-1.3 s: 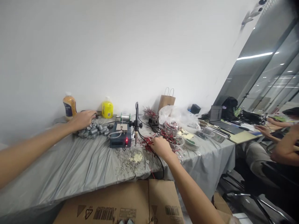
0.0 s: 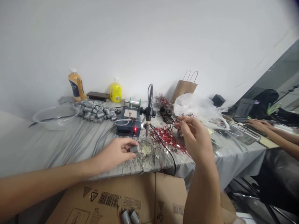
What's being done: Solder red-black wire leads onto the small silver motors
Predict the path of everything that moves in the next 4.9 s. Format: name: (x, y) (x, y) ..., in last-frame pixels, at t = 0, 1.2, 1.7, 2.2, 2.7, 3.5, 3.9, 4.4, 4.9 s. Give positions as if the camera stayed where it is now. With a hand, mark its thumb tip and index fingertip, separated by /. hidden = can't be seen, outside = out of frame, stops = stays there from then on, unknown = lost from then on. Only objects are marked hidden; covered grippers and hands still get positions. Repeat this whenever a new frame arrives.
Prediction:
small silver motor: (134, 149) (139, 140) stops
red-black wire lead: (176, 122) hidden (157, 140) (154, 140) (152, 140) stops
left hand: (137, 156)/(137, 148) (143, 142)/(136, 140) (143, 145)/(141, 139) stops

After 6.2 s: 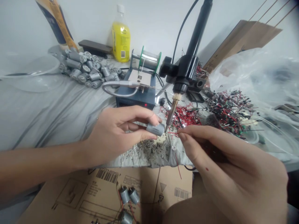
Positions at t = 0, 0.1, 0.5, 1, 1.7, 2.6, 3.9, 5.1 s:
left hand: (162, 138)/(157, 127) (159, 137)/(158, 127) (158, 136)/(158, 126) (159, 136)/(157, 127) (158, 135)/(158, 128) (161, 137)/(158, 127) (158, 134)/(158, 128) (156, 133)/(158, 126)

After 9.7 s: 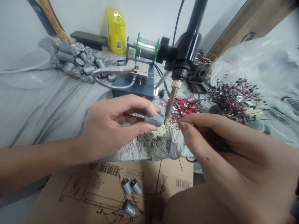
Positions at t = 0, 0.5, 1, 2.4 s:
right hand: (182, 126)/(180, 129) (180, 126)/(178, 129) (182, 125)/(180, 129) (183, 128)/(175, 133)

